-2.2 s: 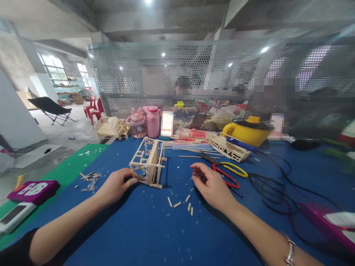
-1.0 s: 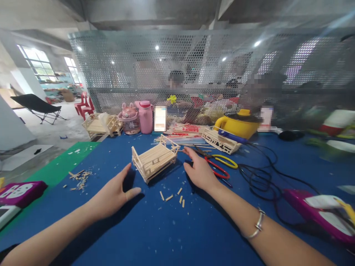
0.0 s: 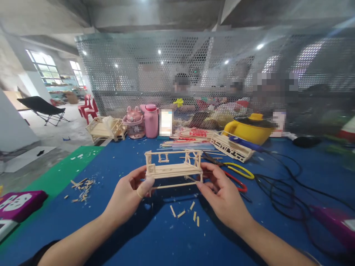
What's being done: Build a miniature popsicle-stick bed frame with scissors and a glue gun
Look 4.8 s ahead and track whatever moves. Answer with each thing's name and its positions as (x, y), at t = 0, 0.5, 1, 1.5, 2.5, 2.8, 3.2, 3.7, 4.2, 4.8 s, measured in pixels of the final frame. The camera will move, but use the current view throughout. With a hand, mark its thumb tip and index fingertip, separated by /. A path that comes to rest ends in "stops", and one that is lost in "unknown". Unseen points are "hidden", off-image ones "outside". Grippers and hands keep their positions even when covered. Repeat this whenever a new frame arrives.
popsicle-stick bed frame: (174, 169) (173, 168) (173, 168) (175, 172) (179, 166) (180, 164) (178, 162) (179, 163) (178, 164) (167, 166)
left hand: (154, 176)/(154, 167) (154, 174)/(153, 165) (152, 176)/(136, 152) (156, 160)/(159, 151) (168, 182)/(169, 178) (168, 181)/(169, 181) (167, 180)/(169, 180) (167, 183)/(169, 171) (160, 178)/(163, 178) (135, 158)/(139, 149)
right hand: (199, 180)/(197, 165) (198, 178)/(196, 163) (196, 176)/(196, 164) (204, 177)/(200, 165) (199, 167)/(197, 154) (179, 186)/(176, 184) (172, 180)/(170, 179) (175, 182)/(173, 179) (196, 166)/(191, 151) (193, 182)/(199, 180)

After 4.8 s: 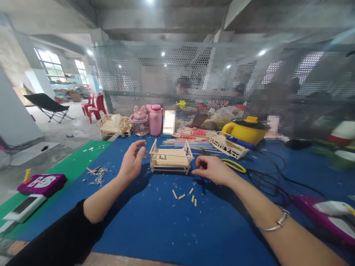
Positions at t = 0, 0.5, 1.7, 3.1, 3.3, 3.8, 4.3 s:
popsicle-stick bed frame: (171, 158) (171, 159) (181, 155) (173, 160) stops
short wooden stick piece: (182, 197) (182, 197) (182, 197) (192, 175) (190, 176) (169, 162) (169, 164)
left hand: (145, 149)/(147, 143) (149, 150)/(153, 153) (166, 163)/(165, 163) (179, 192)/(182, 191) (175, 188)/(179, 188) (157, 148)/(163, 149) (152, 151)/(159, 150)
right hand: (193, 172)/(198, 170) (193, 173)/(195, 177) (201, 155)/(202, 156) (195, 176)/(190, 174) (194, 178)/(191, 180) (168, 165)/(168, 166) (170, 164)/(170, 165)

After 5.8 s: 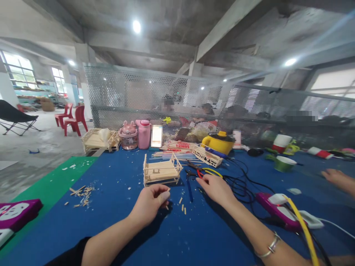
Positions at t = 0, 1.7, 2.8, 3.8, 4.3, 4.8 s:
red and yellow scissors: (205, 173) hidden (188, 213) hidden (208, 173) (218, 180)
blue-handled cutting pliers: (190, 182) (190, 182) (190, 182) (190, 182) (190, 182) (198, 185)
short wooden stick piece: (169, 191) hidden (175, 183) hidden hidden hidden
left hand: (174, 192)/(170, 193) (179, 177)/(174, 187) (173, 182)/(172, 186) (165, 176)/(168, 191) (172, 182)/(173, 192) (171, 181)/(173, 192)

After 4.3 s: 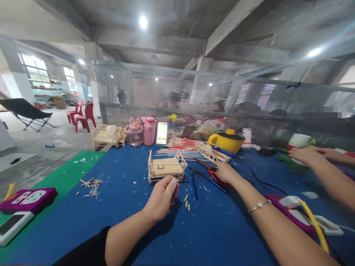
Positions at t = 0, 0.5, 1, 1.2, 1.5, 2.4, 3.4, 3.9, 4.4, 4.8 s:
red and yellow scissors: (215, 171) (223, 177) stops
blue-handled cutting pliers: (199, 178) (201, 180) (233, 158) (231, 150) (220, 161) (239, 177) (188, 187) stops
left hand: (177, 178)/(178, 188) (176, 177)/(177, 188) (204, 173)/(206, 185) (177, 156)/(182, 162) (174, 165)/(175, 176) (164, 162)/(168, 168) (169, 167)/(173, 174) (169, 167)/(172, 173) (169, 166)/(172, 174) (169, 165)/(170, 177)
right hand: (213, 171)/(210, 167) (206, 175)/(206, 176) (215, 152)/(209, 149) (213, 149)/(208, 145) (205, 161)/(203, 159) (196, 200)/(185, 158) (184, 208)/(166, 175) (184, 206)/(168, 173) (183, 207)/(166, 176) (183, 209)/(166, 179)

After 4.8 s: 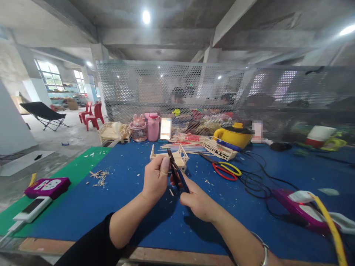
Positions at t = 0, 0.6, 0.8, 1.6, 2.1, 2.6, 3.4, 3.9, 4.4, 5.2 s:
red and yellow scissors: (224, 168) (224, 168) (224, 168) (224, 168) (224, 168) (224, 168) (224, 168) (224, 168) (217, 166) (191, 176)
blue-handled cutting pliers: (176, 171) (177, 168) (174, 171) (174, 171) (175, 171) (195, 158) (197, 159) (200, 174) (208, 176) (208, 176)
short wooden stick piece: (169, 157) (168, 155) (167, 155) (168, 155) (168, 155) (180, 168) (183, 168) (184, 171) (180, 166) (173, 158)
left hand: (167, 157)/(169, 168) (166, 155)/(169, 167) (165, 154)/(166, 167) (167, 156)/(167, 169) (168, 155)/(167, 168) (177, 161)/(173, 180) (183, 167)/(184, 169) (186, 172)/(186, 167) (181, 166)/(181, 176) (174, 157)/(172, 160)
right hand: (182, 198)/(166, 171) (175, 188)/(166, 168) (176, 195)/(164, 173) (178, 198)/(164, 172) (177, 191)/(166, 172) (182, 168)/(181, 161) (185, 166)/(183, 159) (201, 180)/(206, 172) (224, 170)/(219, 164) (184, 183)/(180, 166)

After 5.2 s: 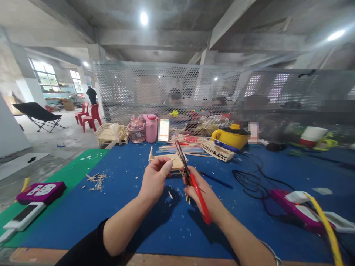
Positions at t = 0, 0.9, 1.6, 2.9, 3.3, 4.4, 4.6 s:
red and yellow scissors: (191, 181) (189, 189) hidden hidden (199, 223) (208, 215) (209, 214)
short wooden stick piece: (172, 160) (177, 164) (180, 168) (184, 167) (179, 165) (183, 165) (189, 174)
left hand: (173, 160)/(171, 162) (178, 165)/(175, 167) (180, 169)/(175, 170) (185, 168)/(182, 164) (178, 164)/(181, 172) (180, 165)/(183, 169) (188, 177)/(190, 175)
right hand: (184, 185)/(179, 168) (185, 188)/(174, 173) (188, 189)/(174, 174) (191, 186)/(180, 178) (180, 185)/(181, 190) unknown

